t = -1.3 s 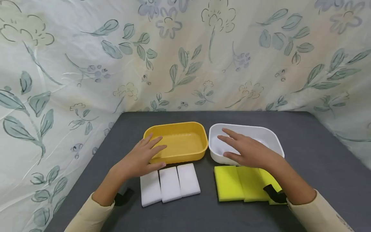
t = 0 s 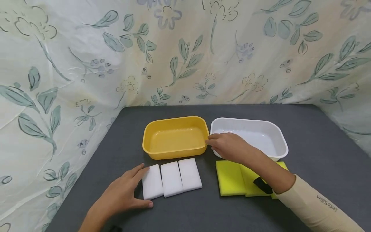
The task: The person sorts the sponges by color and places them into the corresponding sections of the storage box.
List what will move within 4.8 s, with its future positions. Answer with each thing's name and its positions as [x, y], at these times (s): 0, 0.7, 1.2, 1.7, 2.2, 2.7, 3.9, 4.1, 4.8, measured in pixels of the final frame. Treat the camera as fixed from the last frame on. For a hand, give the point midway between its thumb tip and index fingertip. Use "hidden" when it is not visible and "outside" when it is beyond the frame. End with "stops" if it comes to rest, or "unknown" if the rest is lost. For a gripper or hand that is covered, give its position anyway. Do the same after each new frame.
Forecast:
white sponge: [152, 182] [148, 186] [152, 166] [155, 155] [157, 145] [161, 148] [162, 142] stops
left hand: [153, 187] [151, 190] [154, 172] [155, 160] [156, 151] [159, 151] [161, 147] [161, 147] [172, 172]

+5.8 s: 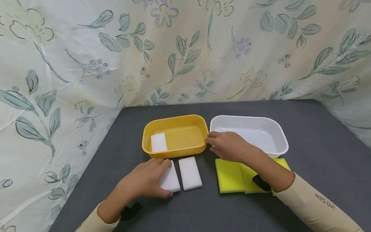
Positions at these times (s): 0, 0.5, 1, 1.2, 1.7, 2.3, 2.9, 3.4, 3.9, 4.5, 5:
white sponge: [170, 177] [176, 171] [181, 158] [180, 158] [178, 155] [178, 150] [179, 144] [179, 143] [179, 140] [177, 138] [173, 137]
left hand: [172, 182] [181, 176] [185, 163] [184, 162] [182, 159] [179, 156] [179, 148] [180, 146] [179, 144] [184, 150] [182, 147]

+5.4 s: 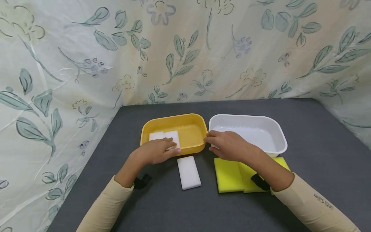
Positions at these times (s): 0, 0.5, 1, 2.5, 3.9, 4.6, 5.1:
white sponge: [189, 173] [189, 173] [190, 173] [196, 166] [190, 149] [188, 143] [191, 142]
left hand: [179, 148] [189, 161] [195, 178] [200, 172] [195, 156] [191, 147] [195, 145]

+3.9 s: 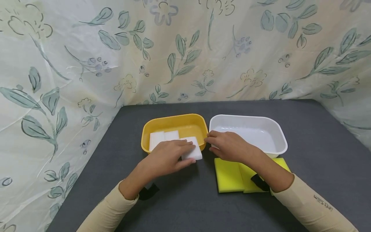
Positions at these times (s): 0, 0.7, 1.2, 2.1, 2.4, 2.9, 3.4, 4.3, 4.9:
white sponge: [191, 149] [189, 143] [192, 141] [189, 138] stops
left hand: [196, 156] [192, 146] [196, 144] [192, 149] [193, 151] [192, 152] [206, 148] [213, 151] [215, 152]
right hand: [210, 148] [210, 146] [210, 147] [210, 148] [210, 148] [210, 149] [216, 148] [226, 184] [227, 185]

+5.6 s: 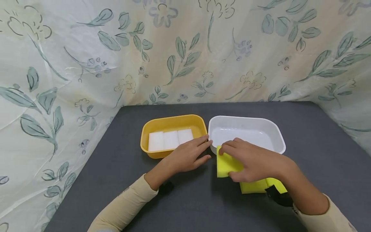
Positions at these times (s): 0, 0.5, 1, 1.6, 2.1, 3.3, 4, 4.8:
yellow scouring sponge: [230, 162] [230, 149] [226, 149] [225, 149] [225, 149] [227, 144] [225, 142] [226, 137]
right hand: [227, 165] [226, 153] [223, 152] [222, 152] [221, 152] [223, 145] [223, 143] [225, 146]

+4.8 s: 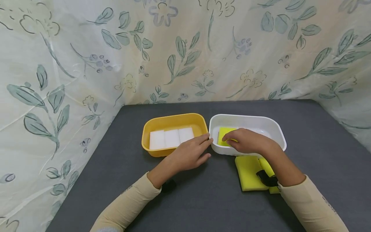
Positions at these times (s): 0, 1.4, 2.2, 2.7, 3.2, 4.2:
yellow scouring sponge: [250, 173] [250, 173] [250, 175] [252, 176] [248, 175] [255, 153]
right hand: [226, 144] [233, 163] [250, 182] [250, 181] [244, 182] [251, 155]

